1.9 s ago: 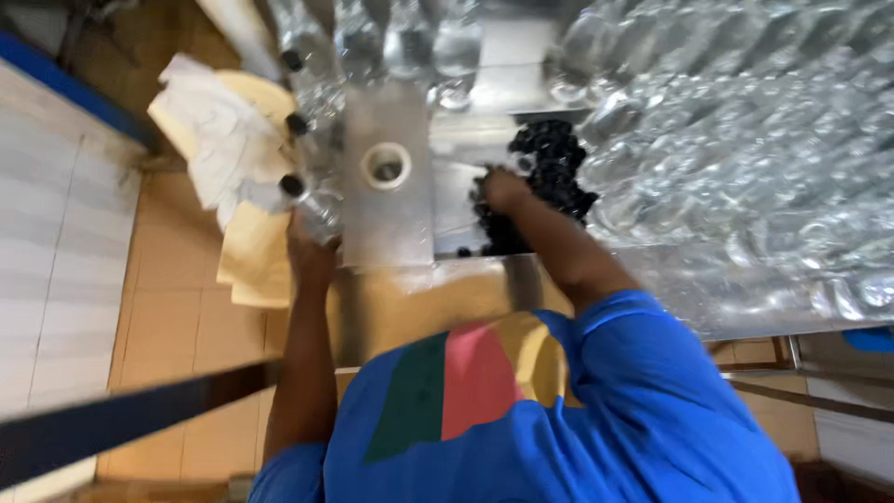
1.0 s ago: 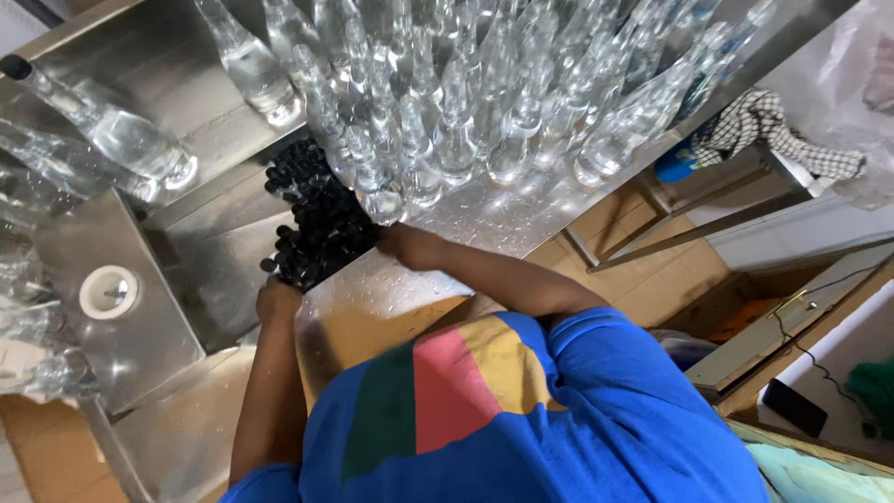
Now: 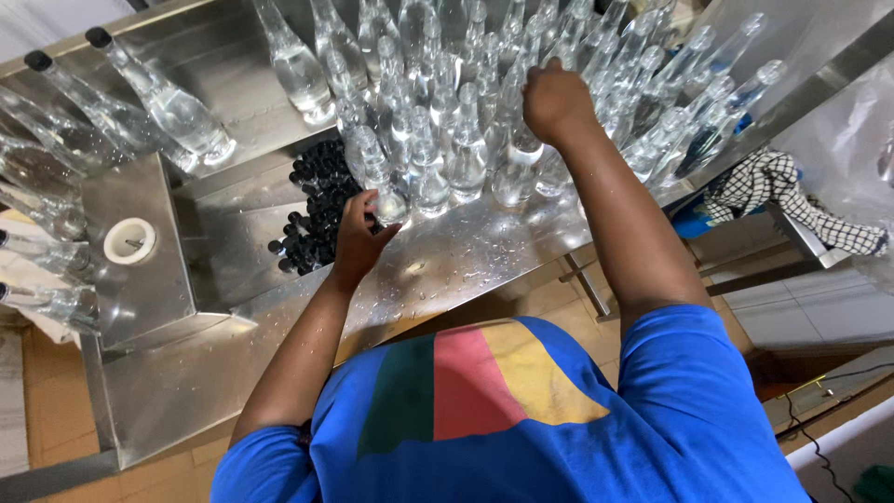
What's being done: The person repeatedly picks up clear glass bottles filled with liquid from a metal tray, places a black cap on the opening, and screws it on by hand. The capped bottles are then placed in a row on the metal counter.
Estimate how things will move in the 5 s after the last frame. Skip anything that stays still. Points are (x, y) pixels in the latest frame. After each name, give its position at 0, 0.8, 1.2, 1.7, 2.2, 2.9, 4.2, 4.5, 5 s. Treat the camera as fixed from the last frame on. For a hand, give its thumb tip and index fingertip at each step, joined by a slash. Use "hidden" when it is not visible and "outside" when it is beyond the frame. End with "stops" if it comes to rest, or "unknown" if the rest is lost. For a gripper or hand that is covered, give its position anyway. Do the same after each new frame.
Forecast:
clear glass bottle: (520, 156) (333, 254) (270, 280) (248, 294) (175, 337) (81, 369) hidden hidden (79, 371)
clear glass bottle: hidden hidden hidden hidden hidden hidden (630, 174) (657, 163) (563, 199)
black bottle cap: (373, 216) (365, 213) (293, 231) (196, 255) (99, 279) outside hidden hidden hidden
black bottle cap: hidden hidden hidden hidden hidden hidden (516, 226) (491, 223) (449, 218)
left hand: (407, 224)/(379, 188) (260, 260)/(306, 259) (205, 295)/(237, 287) (186, 322)/(216, 319) (199, 384)/(141, 371) (145, 364)/(63, 385) (531, 253)/(525, 200) (495, 211)/(470, 162) (424, 239)/(408, 223)
right hand: (529, 96)/(531, 97) (400, 175)/(386, 189) (308, 203)/(319, 194) (317, 218)/(336, 216) (199, 253)/(225, 252) (51, 363)/(27, 329) (500, 229)/(499, 215) (689, 80)/(702, 92) (581, 188)/(577, 173)

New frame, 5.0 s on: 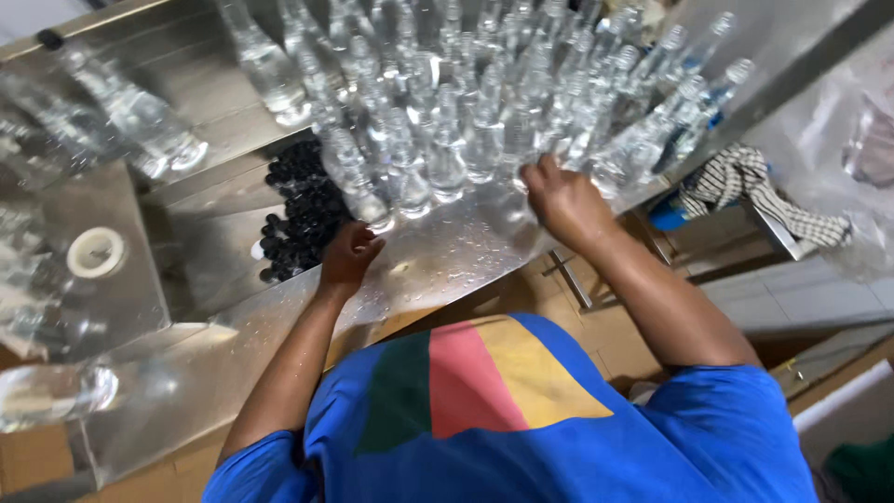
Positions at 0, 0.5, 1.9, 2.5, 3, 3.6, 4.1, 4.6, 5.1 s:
clear glass bottle: (528, 196) (294, 272) (162, 386) (33, 473) (41, 468) stops
clear glass bottle: hidden hidden hidden hidden hidden (554, 149) (537, 152) (355, 262) (283, 284)
black bottle cap: (400, 227) (351, 230) (173, 307) outside outside stops
black bottle cap: hidden hidden hidden hidden hidden hidden hidden (428, 200) (350, 192)
left hand: (395, 239)/(378, 223) (218, 292)/(219, 279) (154, 472)/(148, 458) (126, 433)/(59, 483) (174, 421)/(130, 440) (305, 278)/(291, 272) (382, 239)/(362, 228) (305, 282)/(294, 269) (246, 315)/(226, 309)
right hand: (545, 185)/(540, 170) (363, 190)/(345, 193) (225, 278)/(261, 288) outside (254, 287)/(254, 274) (553, 86)/(564, 78) (545, 139)/(542, 112) (413, 179)/(407, 181) (332, 175)/(341, 186)

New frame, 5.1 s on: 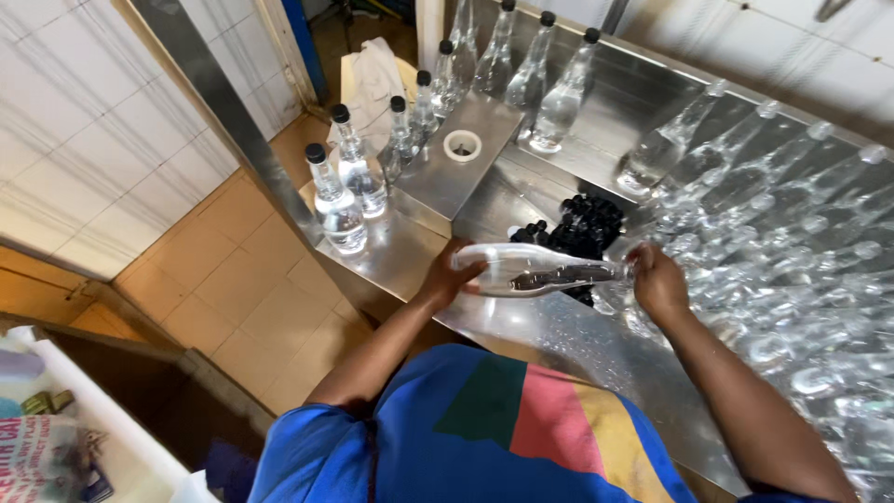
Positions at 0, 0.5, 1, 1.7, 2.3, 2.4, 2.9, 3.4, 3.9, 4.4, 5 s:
clear glass bottle: (528, 270) (523, 235) (509, 92) (493, 54) (480, 64) stops
clear glass bottle: hidden hidden hidden hidden hidden hidden outside outside (701, 393) (554, 277) (531, 177)
black bottle cap: (629, 270) (632, 239) (587, 37) (535, 3) outside stops
black bottle cap: hidden hidden hidden hidden hidden (572, 218) outside hidden hidden hidden (655, 177)
left hand: (491, 261)/(479, 243) (488, 264)/(467, 214) (496, 148)/(472, 106) (505, 110)/(463, 80) (525, 155)/(498, 111) (543, 180)/(527, 142) (659, 289)/(669, 285) (687, 346)/(692, 342) (592, 315)/(595, 332) (501, 240)/(501, 247) (486, 186)/(468, 162)
right hand: (641, 250)/(631, 261) (640, 215)/(625, 245) (570, 39)/(571, 49) outside (539, 228)/(541, 221) (547, 229)/(552, 219) outside outside (808, 410)/(806, 395) (635, 283)/(659, 285) (660, 153)/(651, 198)

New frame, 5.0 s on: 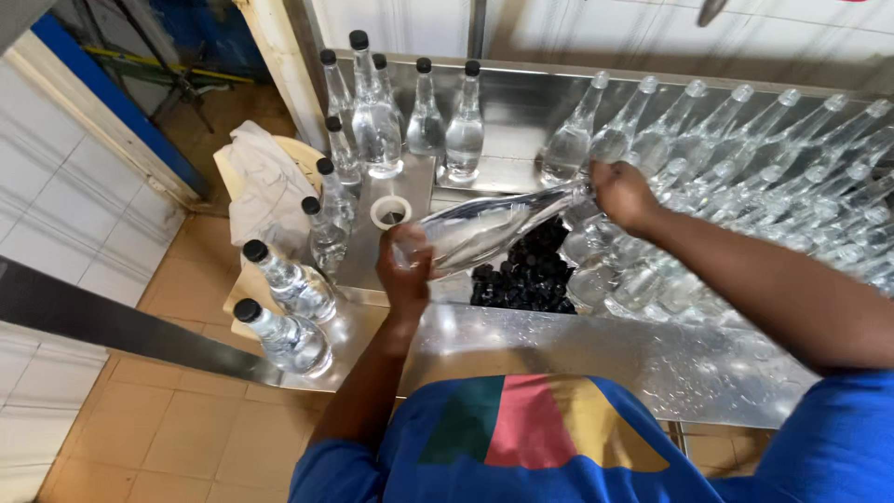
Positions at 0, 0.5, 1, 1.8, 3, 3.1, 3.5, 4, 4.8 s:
clear glass bottle: (482, 228) (438, 147) (413, 123) (439, 126) stops
clear glass bottle: hidden hidden hidden hidden hidden outside (818, 365) (640, 347) (589, 267)
black bottle cap: (592, 183) (476, 63) hidden hidden hidden hidden hidden hidden hidden
black bottle cap: hidden hidden hidden (526, 269) outside outside outside hidden hidden
left hand: (441, 252)/(409, 232) (459, 207)/(409, 180) (448, 174)/(354, 150) (441, 183)/(375, 170) (836, 287)/(802, 280) (792, 262)/(765, 299) (702, 332)/(668, 328) (544, 318)/(546, 330) (495, 254)/(522, 283)
right hand: (590, 161)/(595, 201) (457, 75)/(474, 88) (395, 96)/(410, 55) (517, 266)/(511, 261) unknown

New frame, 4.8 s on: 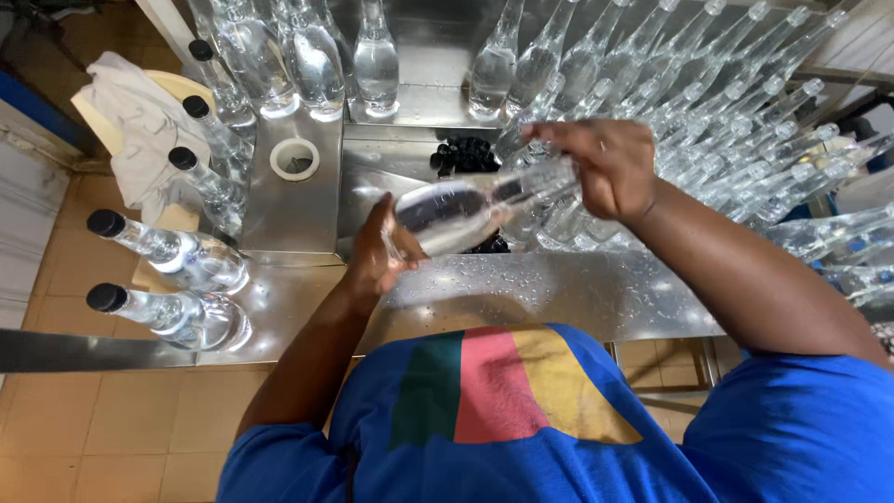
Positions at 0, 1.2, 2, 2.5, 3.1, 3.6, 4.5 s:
clear glass bottle: (472, 210) (444, 203) (268, 86) (276, 87) (274, 100) stops
left hand: (390, 203)/(422, 228) (357, 198)/(375, 205) (322, 124)/(227, 93) (319, 113)/(230, 79) (351, 158)/(267, 125) (501, 206)/(485, 187) (562, 251)/(556, 263)
right hand: (586, 169)/(545, 142) (551, 152)/(563, 154) (198, 21)/outside unknown

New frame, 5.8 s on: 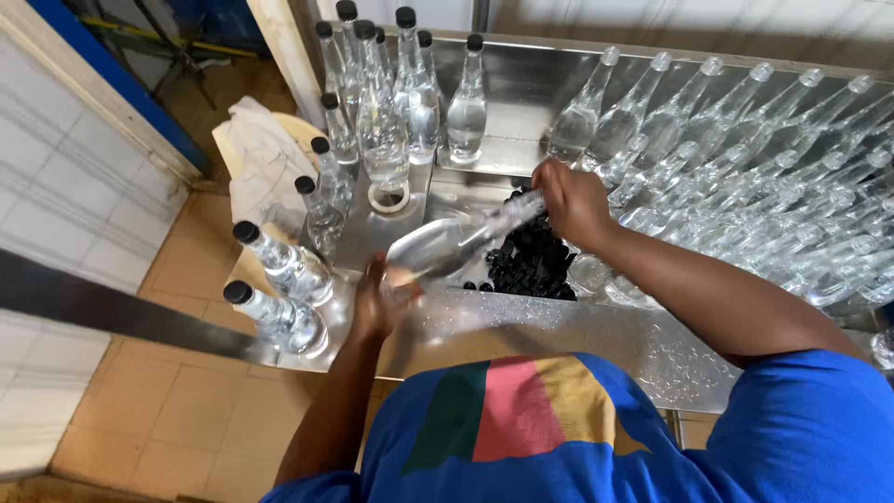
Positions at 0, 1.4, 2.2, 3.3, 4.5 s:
clear glass bottle: (454, 245) (348, 196) hidden (344, 193) (344, 193)
clear glass bottle: hidden hidden hidden (614, 307) (463, 288)
black bottle cap: (545, 197) (319, 126) hidden hidden (309, 114)
black bottle cap: hidden hidden hidden (731, 298) (556, 232)
left hand: (375, 256)/(391, 261) (393, 234)/(317, 208) (523, 254)/(497, 241) (549, 291)/(543, 277) (436, 335)/(432, 335)
right hand: (541, 200)/(547, 202) (440, 280)/(436, 276) outside (745, 281)/(713, 278) (541, 218)/(564, 248)

